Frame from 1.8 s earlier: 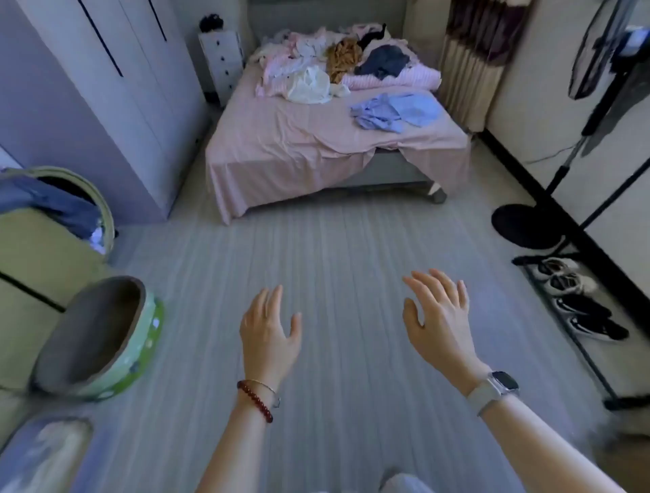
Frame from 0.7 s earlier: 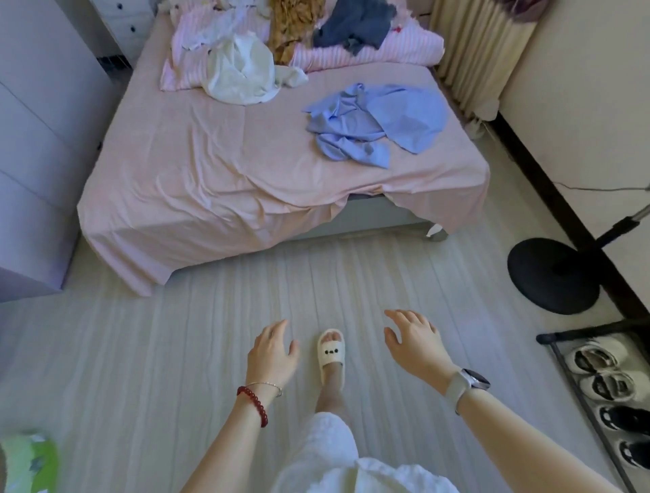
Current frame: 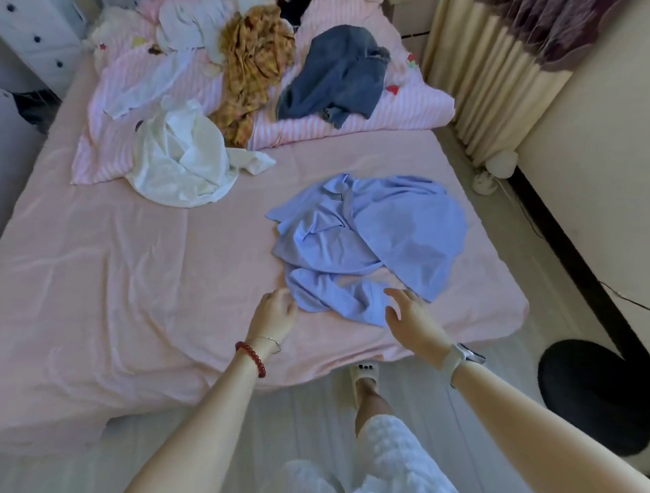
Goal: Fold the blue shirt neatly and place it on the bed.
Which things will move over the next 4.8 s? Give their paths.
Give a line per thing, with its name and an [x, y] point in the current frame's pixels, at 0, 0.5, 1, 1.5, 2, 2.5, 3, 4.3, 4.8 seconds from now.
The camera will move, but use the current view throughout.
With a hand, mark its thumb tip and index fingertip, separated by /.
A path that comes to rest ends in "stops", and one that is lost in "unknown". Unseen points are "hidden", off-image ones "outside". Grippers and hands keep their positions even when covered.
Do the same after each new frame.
light blue button-up shirt: [368, 239] [364, 246] [364, 249] [359, 244] [337, 305] outside hidden [334, 219] [330, 277]
left hand: [290, 303]/[289, 295] [288, 218]/[277, 212] [293, 201]/[292, 208] [293, 223]/[296, 210] [247, 301]/[245, 313] outside unknown
right hand: [388, 307]/[386, 287] [347, 187]/[344, 180] [334, 190]/[338, 189] [357, 219]/[359, 221] [386, 318]/[385, 309] outside unknown

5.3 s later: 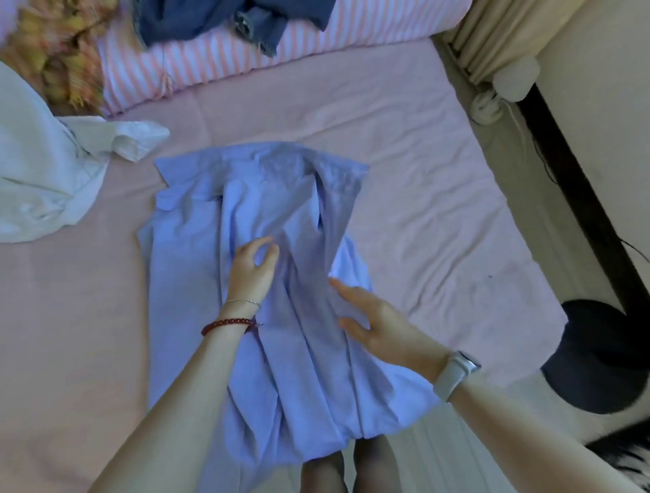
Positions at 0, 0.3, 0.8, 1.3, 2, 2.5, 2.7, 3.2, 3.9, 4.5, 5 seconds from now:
light blue button-up shirt: [279, 310] [272, 320] [269, 313] [274, 318] [270, 331] [272, 335] [267, 333] [273, 324] [282, 276] [279, 263] [300, 263]
left hand: [272, 247]/[272, 239] [298, 253]/[291, 244] [295, 262]/[296, 263] [267, 272]/[267, 274] [286, 412]/[288, 401] [267, 433]/[278, 441] [269, 448]/[277, 453] [293, 330]/[279, 314] [289, 155]/[278, 169] [291, 174]/[279, 160] [302, 179]/[294, 165]
right hand: [341, 315]/[333, 280] [354, 341]/[351, 307] [370, 359]/[379, 348] [339, 408]/[334, 361] [386, 465]/[360, 432] [375, 411]/[351, 381] [373, 406]/[351, 379] [382, 309]/[382, 290] [326, 184]/[331, 170] [335, 190]/[335, 198] [373, 225]/[366, 221]

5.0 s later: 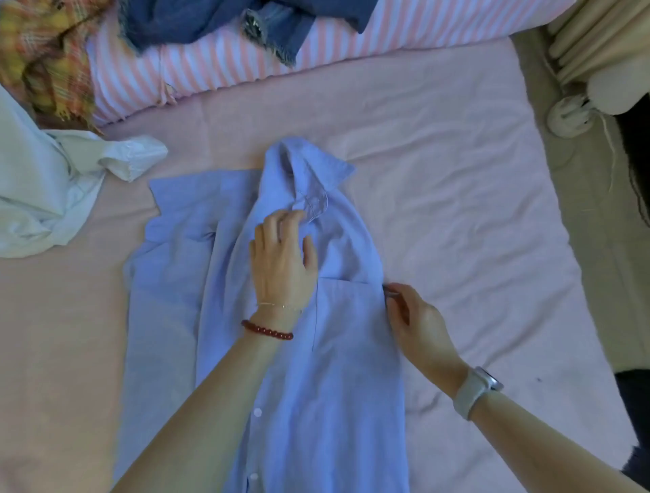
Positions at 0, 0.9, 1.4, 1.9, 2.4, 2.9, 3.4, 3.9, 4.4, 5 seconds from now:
light blue button-up shirt: [289, 341] [251, 354] [240, 367] [245, 365] [250, 405] [265, 372] [352, 409] [383, 333] [382, 333] [354, 314]
left hand: [304, 236]/[298, 215] [273, 312]/[271, 329] [302, 351]/[299, 363] [290, 349]/[293, 355] [317, 355]/[315, 335] [377, 372]/[374, 339] [504, 277]/[495, 301] [540, 277]/[537, 235] [489, 228]/[471, 229] [460, 268]/[463, 233]
right hand: [391, 295]/[384, 286] [325, 366]/[326, 379] [348, 419]/[330, 414] [348, 452]/[340, 448] [423, 408]/[413, 404] [404, 434]/[408, 453] outside [639, 357]/[634, 335] [585, 298]/[593, 304] [517, 304]/[516, 272]

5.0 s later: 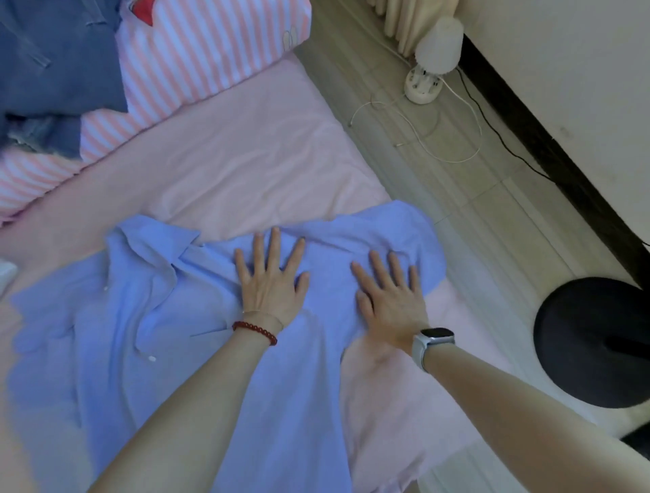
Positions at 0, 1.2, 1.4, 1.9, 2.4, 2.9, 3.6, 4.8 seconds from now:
light blue button-up shirt: [203, 356] [150, 427] [143, 429] [87, 463] [108, 456] [127, 484] [158, 483] [162, 446]
left hand: [302, 274]/[296, 242] [46, 438]/[49, 445] outside/[2, 447] outside/[20, 482] outside outside outside [16, 431]/outside
right hand: [361, 288]/[355, 259] [100, 471]/[84, 447] [109, 457]/[114, 424] outside/[9, 459] [47, 444]/[49, 436] [119, 445]/[135, 407] outside [117, 435]/[120, 411]

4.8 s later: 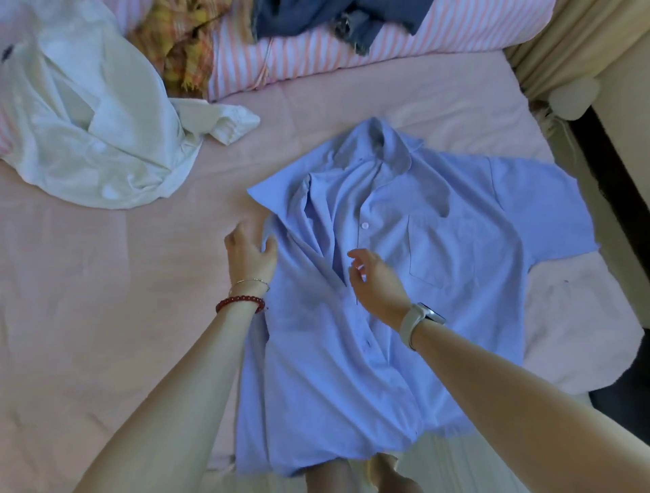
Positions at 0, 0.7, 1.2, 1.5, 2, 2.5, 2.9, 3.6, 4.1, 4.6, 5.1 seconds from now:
light blue button-up shirt: [391, 285] [380, 256] [391, 251] [394, 243] [390, 241] [388, 234] [382, 244] [391, 264] [385, 267] [347, 290] [312, 301]
left hand: [272, 235]/[246, 220] [325, 134]/[330, 139] [325, 147]/[322, 151] [339, 153]/[315, 135] [272, 166]/[267, 177] [284, 151]/[280, 164] [301, 136]/[293, 133] [337, 149]/[329, 147] [251, 264]/[244, 253] [92, 347]/[97, 353] [144, 369]/[143, 376]
right hand: [355, 265]/[349, 252] [369, 191]/[367, 201] [367, 136]/[356, 114] [367, 122]/[363, 126] [385, 113]/[380, 117] [385, 106]/[383, 111] [345, 137]/[346, 121] [377, 221]/[378, 231] [350, 309]/[336, 285] [241, 359]/[220, 328] [178, 390]/[179, 367]

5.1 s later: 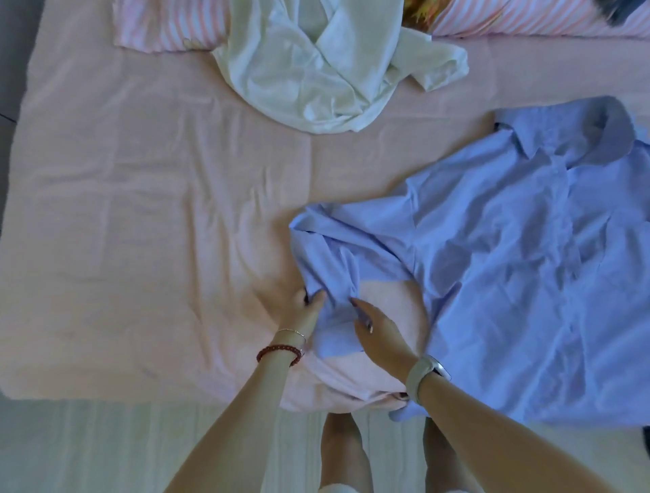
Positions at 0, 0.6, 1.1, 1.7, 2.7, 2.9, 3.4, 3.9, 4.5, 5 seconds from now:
light blue button-up shirt: [548, 269] [475, 256] [453, 239] [429, 236] [552, 265] [566, 275] [590, 261] [607, 259] [594, 270] [626, 244]
left hand: [323, 290]/[323, 297] [214, 281]/[192, 265] [160, 237]/[141, 234] [149, 197]/[138, 197] [352, 210]/[350, 166] [393, 205]/[396, 201] [495, 185]/[486, 186] [540, 195]/[554, 178] [633, 256]/[623, 204] outside
right hand: [357, 318]/[350, 297] [300, 255]/[288, 235] [292, 169]/[290, 173] [285, 215]/[277, 213] [463, 241]/[462, 243] [553, 247]/[550, 244] outside outside outside outside

